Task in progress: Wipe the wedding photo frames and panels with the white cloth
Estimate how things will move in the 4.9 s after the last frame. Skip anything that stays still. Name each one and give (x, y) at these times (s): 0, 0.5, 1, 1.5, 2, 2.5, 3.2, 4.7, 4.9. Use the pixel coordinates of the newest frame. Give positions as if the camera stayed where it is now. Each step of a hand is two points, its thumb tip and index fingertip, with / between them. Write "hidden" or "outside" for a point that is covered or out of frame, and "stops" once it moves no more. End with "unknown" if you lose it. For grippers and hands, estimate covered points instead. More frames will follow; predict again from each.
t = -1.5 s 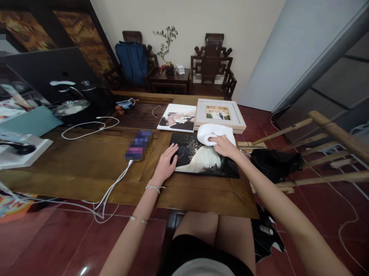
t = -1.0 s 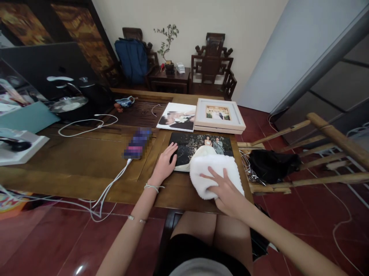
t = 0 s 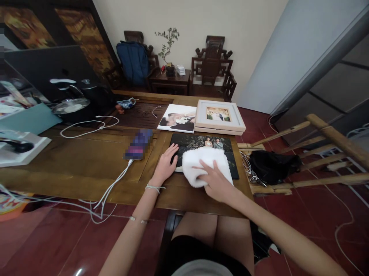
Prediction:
white cloth: (205, 166) (203, 143) (204, 158) (189, 155) (209, 144) (203, 137) (222, 165) (215, 146) (212, 173)
left hand: (177, 156)/(181, 148) (177, 156)/(181, 148) (177, 156)/(182, 147) (169, 153)/(172, 140) (178, 156)/(182, 149) (177, 156)/(182, 149) (180, 157)/(182, 150) (178, 156)/(181, 147) (178, 156)/(181, 147)
right hand: (210, 184)/(194, 180) (201, 157)/(190, 151) (207, 175)/(192, 169) (189, 170)/(176, 170) (209, 158)/(196, 151) (205, 147)/(193, 143) (234, 184)/(217, 183) (215, 161)/(201, 154) (217, 193)/(201, 191)

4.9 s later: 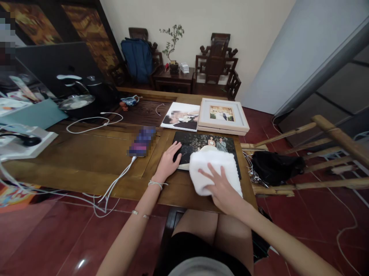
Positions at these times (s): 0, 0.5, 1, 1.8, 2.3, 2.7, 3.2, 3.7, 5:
white cloth: (214, 172) (211, 135) (208, 177) (201, 166) (205, 143) (199, 168) (195, 136) (223, 138) (229, 180)
left hand: (180, 154)/(184, 145) (181, 154)/(183, 145) (181, 154)/(184, 145) (179, 153)/(183, 145) (179, 153)/(183, 143) (175, 152)/(178, 139) (181, 153)/(185, 147) stops
right hand: (219, 192)/(202, 190) (211, 147)/(199, 142) (212, 196)/(196, 195) (201, 182)/(189, 181) (198, 156)/(188, 150) (201, 185)/(191, 189) (193, 146)/(182, 142) (223, 151)/(211, 146) (240, 205)/(223, 204)

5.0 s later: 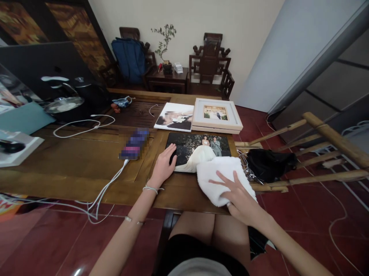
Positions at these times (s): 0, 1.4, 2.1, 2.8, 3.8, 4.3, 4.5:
white cloth: (224, 179) hidden (206, 139) (207, 149) (224, 172) (207, 140) (195, 161)

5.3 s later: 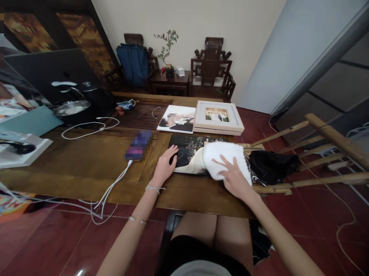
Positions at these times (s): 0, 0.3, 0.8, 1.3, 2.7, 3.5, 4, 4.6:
white cloth: (225, 161) (226, 174) (226, 146) (216, 158) (204, 175) (187, 161) (201, 138) (221, 139)
left hand: (177, 156)/(181, 150) (177, 156)/(181, 150) (176, 156)/(181, 150) (176, 156)/(181, 150) (177, 156)/(181, 150) (164, 152)/(166, 139) (178, 157)/(181, 148) (178, 157)/(182, 149)
right hand: (230, 179)/(216, 178) (234, 195)/(218, 193) (230, 161)/(218, 157) (221, 175)/(207, 172) (207, 193)/(191, 191) (190, 178)/(178, 180) (196, 148)/(186, 143) (218, 151)/(209, 145)

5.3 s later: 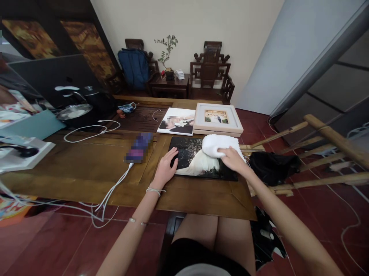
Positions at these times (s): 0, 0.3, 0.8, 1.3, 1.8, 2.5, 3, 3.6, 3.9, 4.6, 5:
white cloth: (221, 146) (222, 143) (211, 167) (201, 163) (196, 147) (210, 146) (224, 151) (204, 158) (232, 150) (276, 170) (234, 175)
dark wedding photo panel with white back and stand: (202, 157) (202, 157) (202, 157) (202, 157) (202, 157) (202, 157) (202, 157) (201, 154) (207, 139) (210, 159) (201, 161)
left hand: (178, 159)/(181, 152) (178, 159)/(181, 152) (178, 159)/(181, 152) (176, 157)/(181, 152) (174, 156)/(177, 147) (176, 158)/(180, 152) (176, 158)/(178, 151) (146, 144)/(153, 132) (179, 162)/(177, 152) (176, 154)/(177, 159) (175, 157)/(173, 159)
right hand: (225, 158)/(214, 155) (223, 154)/(213, 151) (216, 182)/(201, 179) (200, 180)/(187, 176) (191, 163)/(181, 157) (204, 159)/(194, 152) (219, 165)/(209, 159) (195, 177)/(191, 181) (219, 167)/(224, 176) (258, 176)/(269, 177) (235, 192)/(229, 198)

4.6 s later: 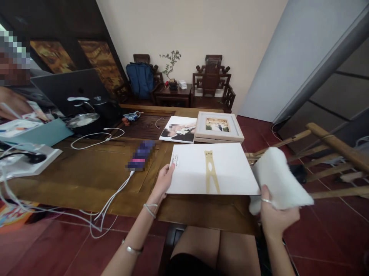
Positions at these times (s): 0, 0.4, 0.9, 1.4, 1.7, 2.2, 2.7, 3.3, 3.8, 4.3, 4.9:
white cloth: (278, 181) (235, 185) (232, 184) (232, 189) (227, 170) (228, 180) (223, 153) (231, 192) (222, 149) (229, 188) (212, 184)
dark wedding photo panel with white back and stand: (210, 168) (202, 170) stops
left hand: (177, 162)/(178, 167) (176, 165)/(174, 167) (181, 172)/(171, 165) (183, 172)/(180, 160) (183, 171)/(181, 158) (180, 169)/(181, 159) (179, 169)/(180, 159) stops
right hand: (261, 187)/(272, 188) (237, 203)/(231, 210) (233, 198)/(226, 206) (236, 209)/(225, 212) (230, 186)/(216, 184) (232, 199)/(218, 198) (225, 165)/(213, 162) (241, 213)/(223, 211) (224, 159)/(213, 155) (240, 206)/(220, 203) (208, 204)/(196, 202)

